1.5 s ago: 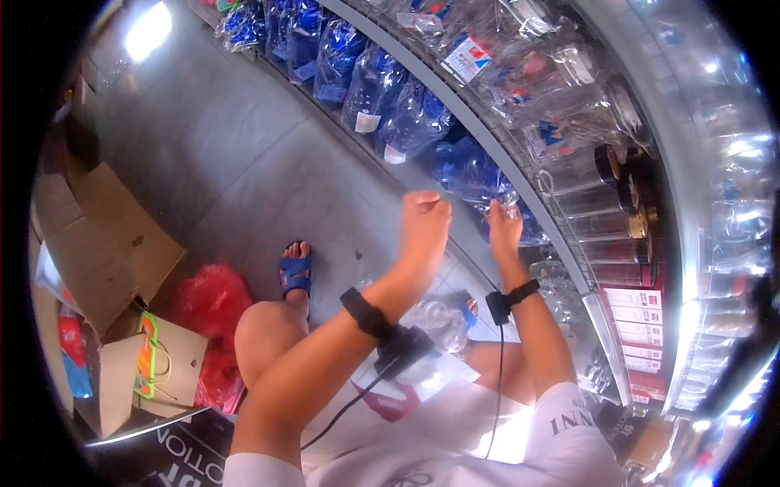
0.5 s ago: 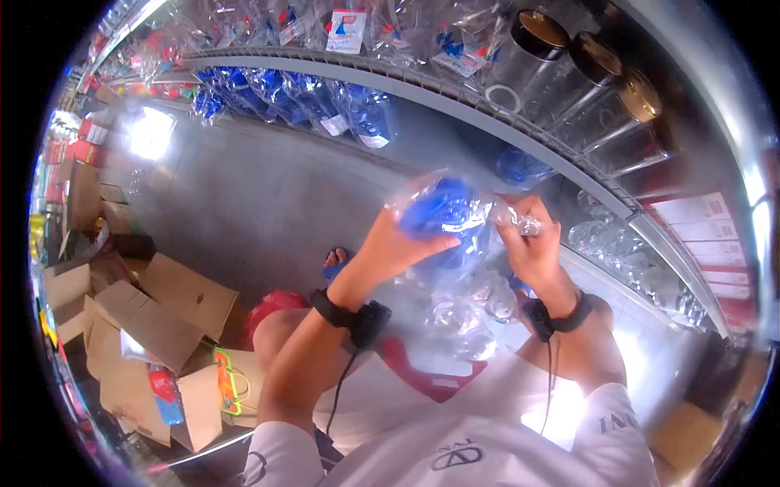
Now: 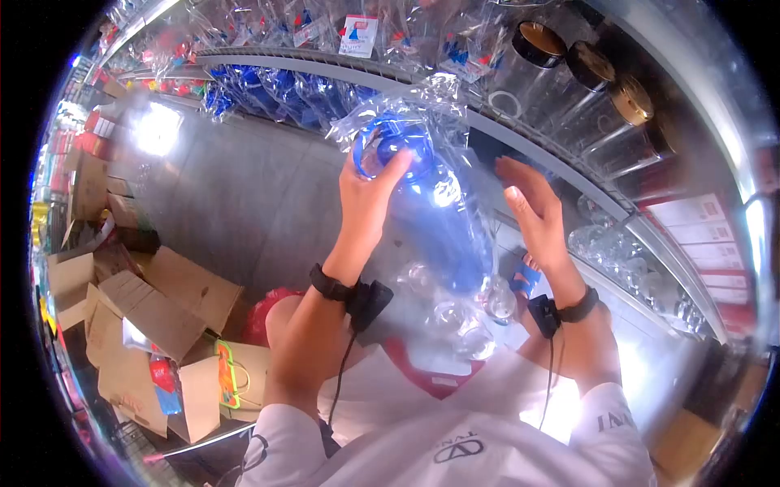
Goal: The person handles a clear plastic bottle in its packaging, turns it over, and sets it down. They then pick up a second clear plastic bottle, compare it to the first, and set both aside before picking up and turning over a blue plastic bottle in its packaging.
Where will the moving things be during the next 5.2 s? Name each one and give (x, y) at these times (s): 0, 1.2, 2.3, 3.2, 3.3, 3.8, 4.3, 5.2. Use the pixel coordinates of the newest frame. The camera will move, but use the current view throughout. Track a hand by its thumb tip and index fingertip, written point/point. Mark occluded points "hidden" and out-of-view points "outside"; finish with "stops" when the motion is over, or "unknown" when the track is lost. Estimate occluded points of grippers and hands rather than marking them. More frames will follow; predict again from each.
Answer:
blue plastic bottle in clear wrapping: (429, 201) (475, 216) (426, 200) (420, 206) (428, 206) (473, 208) (460, 221) (461, 228)
left hand: (408, 153)/(392, 132) (410, 190)/(417, 170) (394, 166)/(394, 160) (390, 162)/(388, 157) (391, 160)/(390, 156) (434, 177)/(434, 159) (423, 175)/(431, 174) (423, 187)/(421, 172)
right hand: (504, 191)/(508, 162) (530, 202)/(525, 192) (497, 194)/(501, 181) (485, 185)/(485, 183) (494, 177)/(493, 177) (530, 171)/(522, 172) (535, 174)/(530, 172) (506, 187)/(509, 158)

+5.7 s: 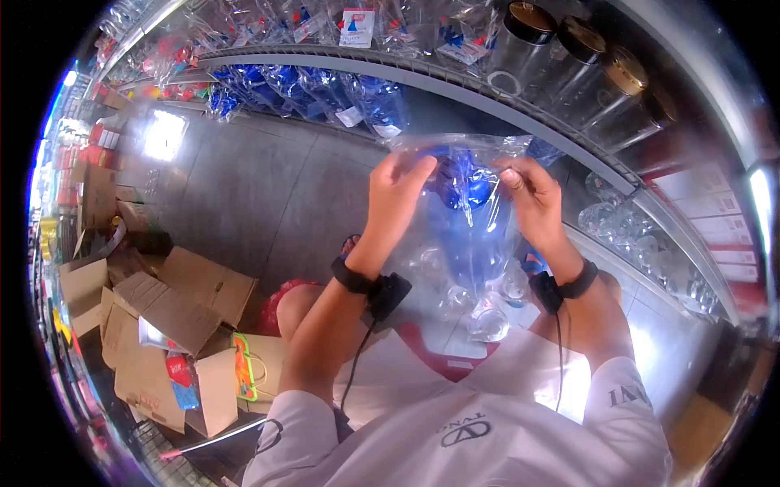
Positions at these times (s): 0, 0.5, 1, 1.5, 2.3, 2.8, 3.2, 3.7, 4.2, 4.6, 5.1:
blue plastic bottle in clear wrapping: (468, 213) (463, 218) (442, 194) (456, 180) (452, 186) (445, 214) (456, 234) (460, 237) (451, 215) (456, 210) (465, 215)
left hand: (426, 157)/(428, 149) (434, 163)/(437, 170) (378, 142)/(386, 151) (383, 141)/(397, 133) (435, 188)/(422, 143) (405, 193)/(431, 183) (411, 191)/(447, 201) (411, 190)/(448, 196) (449, 218)/(438, 192) (444, 222)/(423, 202) (401, 186)/(443, 196)
right hand: (500, 176)/(496, 166) (526, 147)/(512, 148) (471, 188)/(473, 162) (464, 198)/(484, 153) (490, 194)/(491, 154) (488, 219)/(488, 180) (493, 202)/(480, 199) (491, 190)/(486, 217) (477, 202)/(472, 191) (461, 224)/(476, 177) (499, 194)/(464, 205)

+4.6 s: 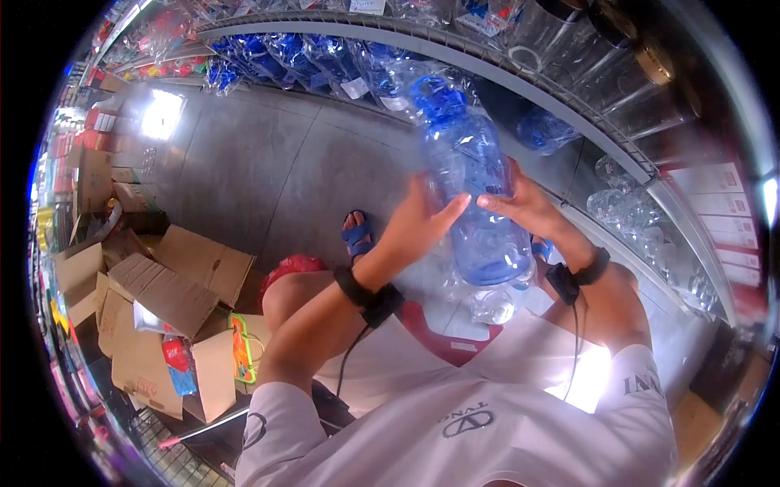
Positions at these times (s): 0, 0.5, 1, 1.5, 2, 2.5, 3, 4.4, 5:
blue plastic bottle in clear wrapping: (473, 186) (482, 192) (458, 179) (462, 160) (501, 152) (498, 168) (479, 163) (488, 159) (494, 167)
left hand: (460, 199)/(436, 177) (416, 158)/(458, 171) (429, 164)/(437, 152) (443, 173)/(429, 136) (480, 207)/(449, 127) (466, 133)/(463, 125) (473, 139)/(461, 128) (442, 113)/(444, 110) (476, 140)/(465, 124)
right hand: (479, 201)/(493, 153) (521, 172)/(481, 182) (492, 182)/(477, 167) (497, 180)/(489, 147) (568, 158)/(561, 134) (525, 153)/(530, 117) (537, 126)/(521, 127) (546, 123)/(526, 135) (554, 121)/(534, 133)

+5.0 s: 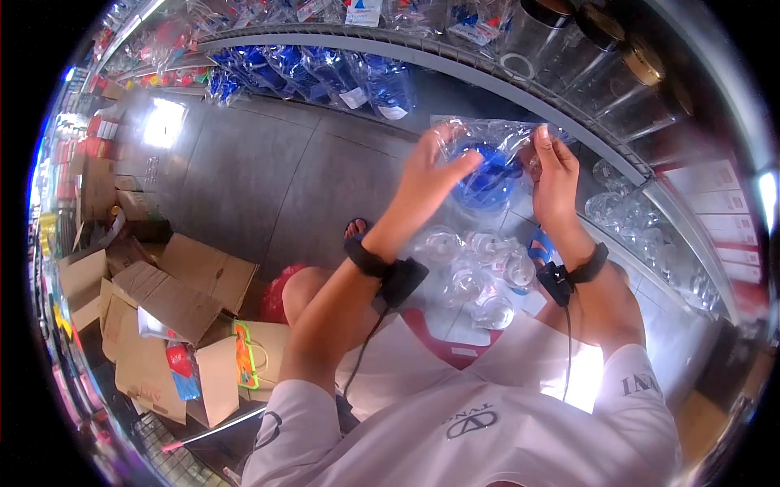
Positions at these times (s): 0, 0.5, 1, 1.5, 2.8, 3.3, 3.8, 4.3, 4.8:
blue plastic bottle in clear wrapping: (486, 174) (480, 187) (459, 185) (459, 178) (499, 134) (555, 152) (566, 158) stops
left hand: (468, 149)/(458, 133) (460, 144)/(458, 145) (441, 140)/(441, 139) (428, 125)/(422, 127) (493, 168)/(506, 132) (543, 179)/(561, 151) (569, 182)/(582, 148) (563, 192)/(573, 150) (552, 185)/(551, 137)
right hand: (544, 127)/(525, 140) (530, 134)/(519, 135) (475, 196)/(472, 146) (481, 186)/(492, 160) (524, 168)/(521, 144) (573, 177)/(576, 163) (584, 179)/(592, 163) (599, 170)/(605, 156) (583, 177)/(595, 156)

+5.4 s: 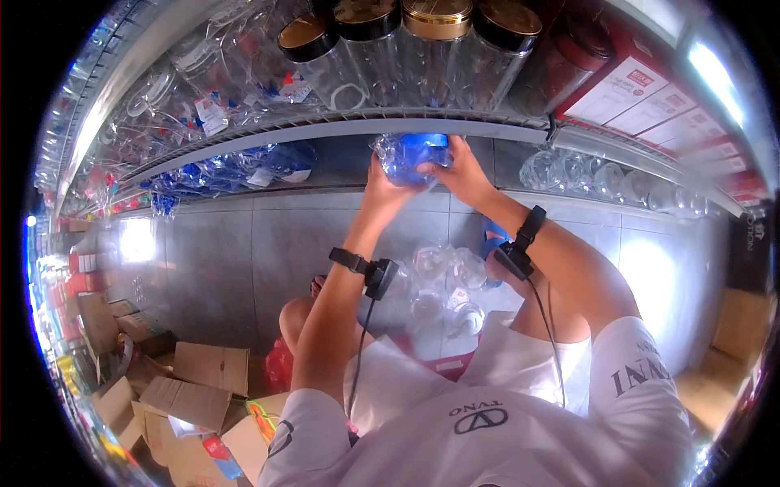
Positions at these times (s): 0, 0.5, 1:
blue plastic bottle in clear wrapping: (412, 158) (465, 175) (508, 158)
left hand: (424, 183)/(399, 142) (470, 207)/(451, 166) (484, 212)/(485, 165)
right hand: (420, 171)/(436, 138) (471, 208)/(485, 174) (522, 177)/(529, 149)

